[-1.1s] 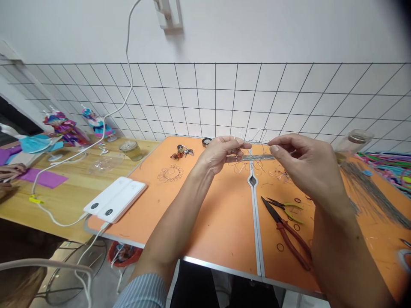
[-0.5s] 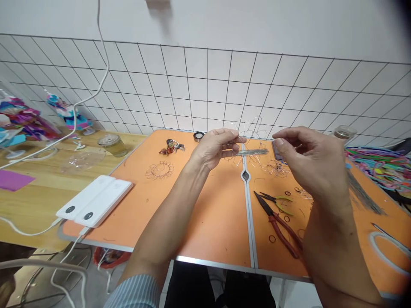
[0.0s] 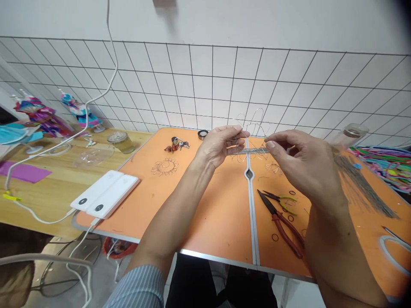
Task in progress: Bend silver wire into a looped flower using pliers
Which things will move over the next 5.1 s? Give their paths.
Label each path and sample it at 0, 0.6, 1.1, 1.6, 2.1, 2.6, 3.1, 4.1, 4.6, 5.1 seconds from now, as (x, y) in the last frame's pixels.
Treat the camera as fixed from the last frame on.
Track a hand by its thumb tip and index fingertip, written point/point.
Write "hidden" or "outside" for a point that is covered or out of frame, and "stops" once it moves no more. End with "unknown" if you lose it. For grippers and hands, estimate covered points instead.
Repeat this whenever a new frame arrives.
silver wire looped flower: (251, 135) (257, 137) (259, 137) (259, 137) (257, 138) (254, 139) (254, 139) (257, 140) (255, 143) (254, 144)
left hand: (249, 120)/(241, 132) (256, 124)/(246, 136) (257, 126)/(247, 137) (254, 126)/(247, 136) (253, 126)/(246, 136) (253, 127)/(246, 137) (254, 126)/(246, 136) (261, 129)/(250, 140) (259, 131)/(249, 142) (257, 133)/(249, 144)
right hand: (270, 143)/(265, 146) (282, 135)/(273, 135) (269, 144)/(263, 142) (280, 138)/(274, 135) (280, 135)/(272, 131) (256, 150)/(257, 150) (264, 149)/(258, 153) (262, 149)/(257, 152) (262, 150)/(256, 151) (260, 152)/(258, 157)

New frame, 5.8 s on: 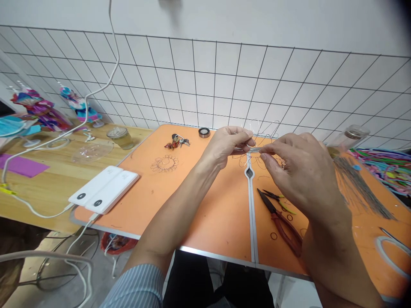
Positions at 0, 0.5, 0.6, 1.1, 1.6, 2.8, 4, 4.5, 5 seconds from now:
right hand: (268, 153)/(261, 156) (285, 142)/(274, 152) (285, 142)/(272, 152) (284, 139)/(265, 145) (274, 139)/(261, 145) (278, 132)/(285, 123) (275, 134)/(274, 126) (274, 136)/(272, 126) (271, 139)/(266, 130)

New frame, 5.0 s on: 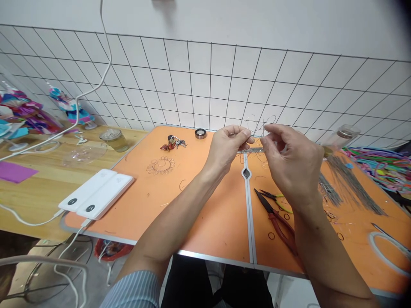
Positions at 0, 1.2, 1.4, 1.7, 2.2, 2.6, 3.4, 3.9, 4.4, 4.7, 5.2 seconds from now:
silver wire looped flower: (256, 136) (257, 135) (257, 135) (258, 135) (258, 138) (259, 139) (253, 127) (256, 127) (241, 120) (252, 127) (259, 139)
left hand: (257, 125)/(250, 136) (255, 127)/(251, 136) (257, 128)/(251, 137) (259, 127)/(251, 137) (261, 128)/(253, 139) (264, 131)/(255, 140) (254, 115)/(245, 131) (261, 117)/(249, 133) (240, 107)/(232, 121) (247, 121)/(244, 129) (262, 129)/(254, 138)
right hand: (266, 139)/(261, 130) (266, 139)/(258, 137) (266, 140)/(259, 140) (266, 140)/(259, 140) (274, 135)/(265, 134) (271, 138)/(263, 136) (253, 130)/(246, 140) (251, 134)/(249, 147) (242, 139)/(243, 134) (263, 135)/(264, 131) (265, 136)/(265, 134)

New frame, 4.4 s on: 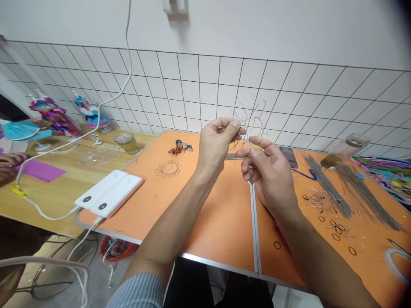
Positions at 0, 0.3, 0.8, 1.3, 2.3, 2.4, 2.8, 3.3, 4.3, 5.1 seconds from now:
silver wire looped flower: (248, 128) (258, 134) (265, 146) (239, 163) (235, 174) (236, 176) (238, 181) stops
yellow-handled pliers: (282, 206) (282, 206) (282, 206) (282, 206) (272, 183) (262, 181) (256, 183) (255, 184) (256, 184) (269, 178)
left hand: (246, 116)/(239, 129) (254, 129)/(251, 137) (267, 137)/(259, 145) (245, 151)/(235, 158) (237, 167)/(233, 172) (238, 170)/(234, 175) (240, 174)/(236, 178) (241, 175)/(237, 179) (240, 176)/(237, 180) (243, 174)/(236, 178)
right hand: (248, 146)/(249, 141) (268, 143)/(270, 139) (271, 144)/(270, 141) (287, 196)/(284, 197) (268, 188)/(268, 186) (261, 185)/(259, 183) (256, 186)/(262, 191) (252, 185)/(258, 189) (253, 186)/(257, 190) (264, 178)/(262, 177)

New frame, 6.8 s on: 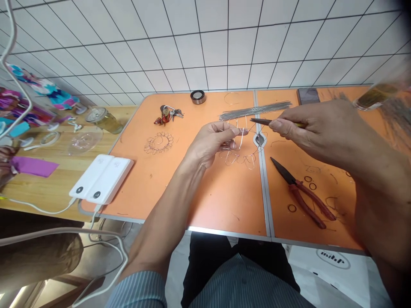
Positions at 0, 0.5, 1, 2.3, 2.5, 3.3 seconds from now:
yellow-handled pliers: (277, 124) (277, 124) (268, 131) stops
left hand: (248, 128)/(233, 137) (246, 127)/(231, 137) (249, 126)/(234, 135) (245, 111)/(237, 133) (243, 104)/(236, 132) (247, 120)/(235, 134)
right hand: (270, 120)/(278, 136) (269, 119)/(288, 138) (262, 130)/(285, 143) (261, 127)/(294, 142) stops

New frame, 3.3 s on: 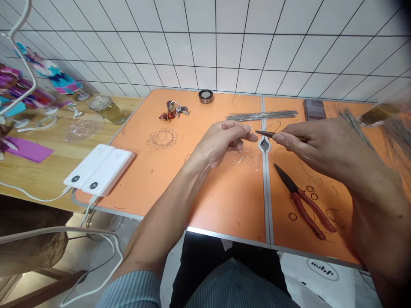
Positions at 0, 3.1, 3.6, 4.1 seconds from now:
silver wire looped flower: (248, 144) (253, 139) (253, 138) (255, 136)
left hand: (260, 125)/(245, 137) (264, 140)/(248, 136) (263, 136)/(247, 136) (263, 136)/(248, 135)

